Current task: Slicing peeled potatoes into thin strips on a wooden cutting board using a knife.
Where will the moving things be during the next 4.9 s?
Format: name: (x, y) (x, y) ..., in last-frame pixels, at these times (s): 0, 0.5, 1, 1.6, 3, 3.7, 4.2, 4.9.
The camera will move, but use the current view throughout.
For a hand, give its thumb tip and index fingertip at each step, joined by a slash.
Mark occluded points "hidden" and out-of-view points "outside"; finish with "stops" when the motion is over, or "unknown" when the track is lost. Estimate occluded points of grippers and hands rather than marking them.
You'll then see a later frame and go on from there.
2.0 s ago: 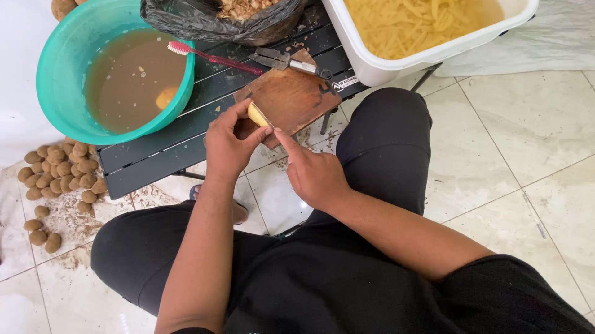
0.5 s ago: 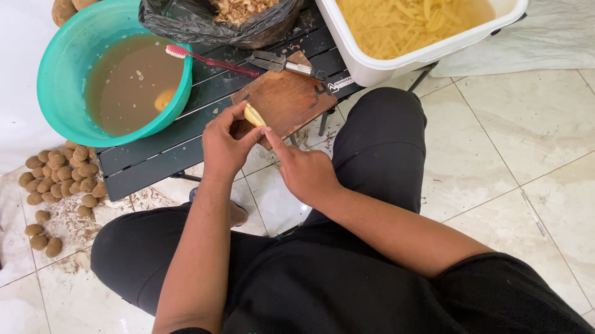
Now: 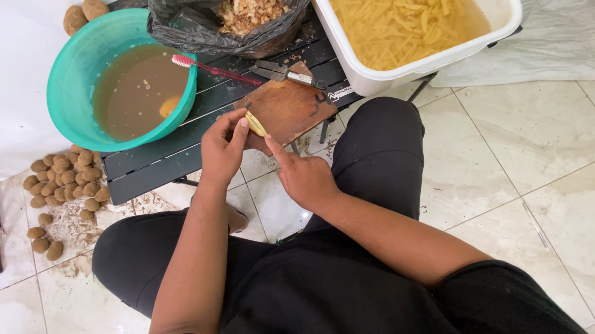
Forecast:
small knife with orange handle: (263, 133) (262, 133) (262, 135) (261, 133) (278, 121) (278, 125) (280, 122) (275, 124)
peeled potato piece: (254, 124) (255, 127) (256, 128) (254, 126) (272, 117) (270, 115) (272, 113) (269, 117)
wooden cutting board: (285, 109) (285, 109) (285, 109) (285, 109) (289, 102) (291, 99) (291, 97) (290, 103)
left hand: (245, 122)/(247, 112) (246, 114)/(246, 115) (246, 115)/(246, 113) (246, 116)/(246, 113) (269, 121)/(273, 107) (256, 81)/(264, 90) (265, 87)/(259, 103) (258, 86)/(255, 107)
right hand: (285, 161)/(268, 134) (284, 161)/(267, 136) (283, 162)/(267, 138) (284, 161)/(266, 137) (296, 147)/(283, 122) (297, 154)/(283, 126) (299, 149)/(285, 122) (296, 150)/(281, 126)

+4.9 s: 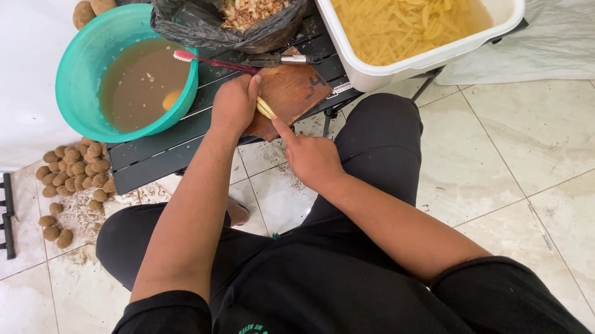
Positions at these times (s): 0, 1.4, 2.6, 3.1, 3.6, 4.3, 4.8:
peeled potato piece: (265, 109) (258, 99) (253, 85) (254, 89) (254, 88) (260, 90) (262, 94)
left hand: (256, 77)/(254, 99) (265, 110)/(253, 83) (260, 84)/(258, 75) (270, 79)/(268, 82) (267, 76)/(269, 84) (270, 77)/(272, 92) (273, 78)/(275, 92)
right hand: (292, 141)/(277, 117) (288, 130)/(274, 106) (276, 132)/(268, 101) (277, 133)/(273, 143) (278, 130)/(274, 144) stops

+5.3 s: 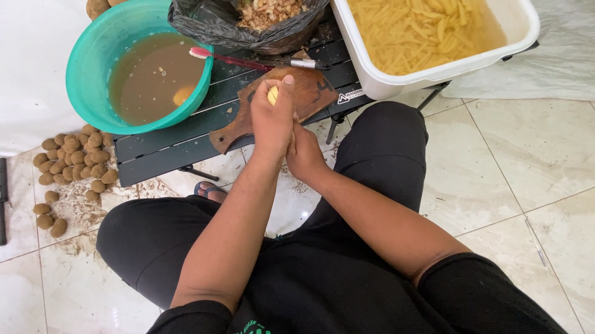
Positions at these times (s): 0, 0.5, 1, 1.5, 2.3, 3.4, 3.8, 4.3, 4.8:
small knife with orange handle: hidden hidden (297, 114) (299, 110) (294, 111) (282, 128) (263, 124) (260, 123) (266, 119)
peeled potato piece: (272, 95) (270, 91) (252, 90) (267, 105) (256, 109) (256, 121) (254, 116) stops
left hand: (288, 78)/(289, 92) (287, 72)/(289, 87) (271, 87)/(253, 87) (276, 121)/(262, 95) (263, 116)/(256, 109) (258, 134)/(254, 113) (262, 127)/(252, 108) stops
right hand: (289, 133)/(282, 141) (290, 126)/(280, 140) (308, 128)/(306, 152) (310, 121)/(301, 142) (305, 125)/(293, 130) (302, 135)/(295, 122) (280, 153)/(268, 125) (275, 155)/(265, 122) (283, 150)/(279, 122)

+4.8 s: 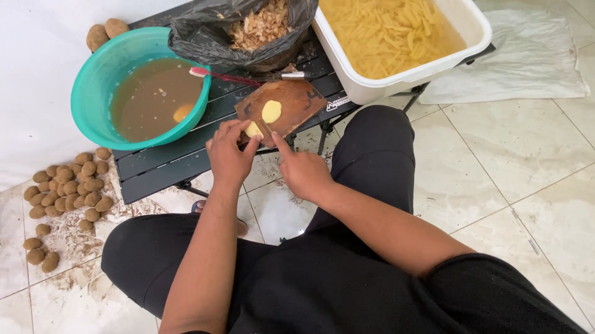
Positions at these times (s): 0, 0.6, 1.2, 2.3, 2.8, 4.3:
right hand: (285, 159)/(278, 134) (276, 165)/(267, 136) (273, 160)/(264, 134) (281, 161)/(269, 131) (278, 161)/(264, 135) (279, 156)/(266, 129)

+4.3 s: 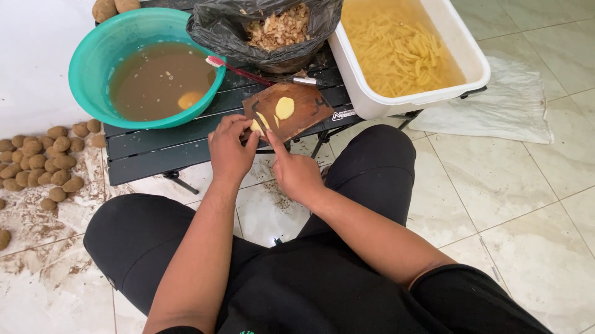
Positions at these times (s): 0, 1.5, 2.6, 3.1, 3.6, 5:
small knife with orange handle: (265, 127) (266, 116) (258, 130) (261, 128) (271, 123) (289, 140)
peeled potato piece: (258, 126) (255, 123) (257, 123) (257, 122) (273, 120) (273, 120)
left hand: (259, 133)/(252, 124) (257, 135)/(255, 121) (256, 133)/(252, 125) (256, 134)/(252, 126) (258, 135)/(254, 128) (292, 109)/(292, 102)
right hand: (280, 159)/(271, 130) (285, 146)/(277, 121) (271, 159)/(263, 133) (276, 156)/(271, 132) (292, 145)/(281, 123) (301, 152)/(294, 135)

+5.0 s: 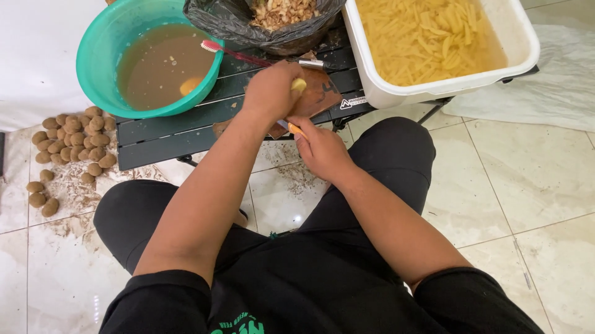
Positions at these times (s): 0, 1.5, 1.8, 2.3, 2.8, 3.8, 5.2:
small knife with orange handle: (287, 125) (270, 119) (270, 120) (267, 118) (265, 115) (265, 115) (260, 113)
oval peeled potato slice: (298, 85) (256, 112) (256, 113) (256, 112) (256, 111) (254, 111) (251, 110)
left hand: (296, 90)/(296, 83) (263, 127)/(249, 104) (265, 126)/(250, 105) (263, 127)/(249, 105) (265, 126)/(251, 105) (261, 124)/(248, 102) (260, 123)/(246, 103)
right hand: (300, 139)/(293, 120) (283, 155)/(275, 122) (282, 154)/(274, 122) (281, 152)/(273, 121) (278, 149)/(271, 119) (281, 150)/(272, 119) (274, 142)/(267, 115)

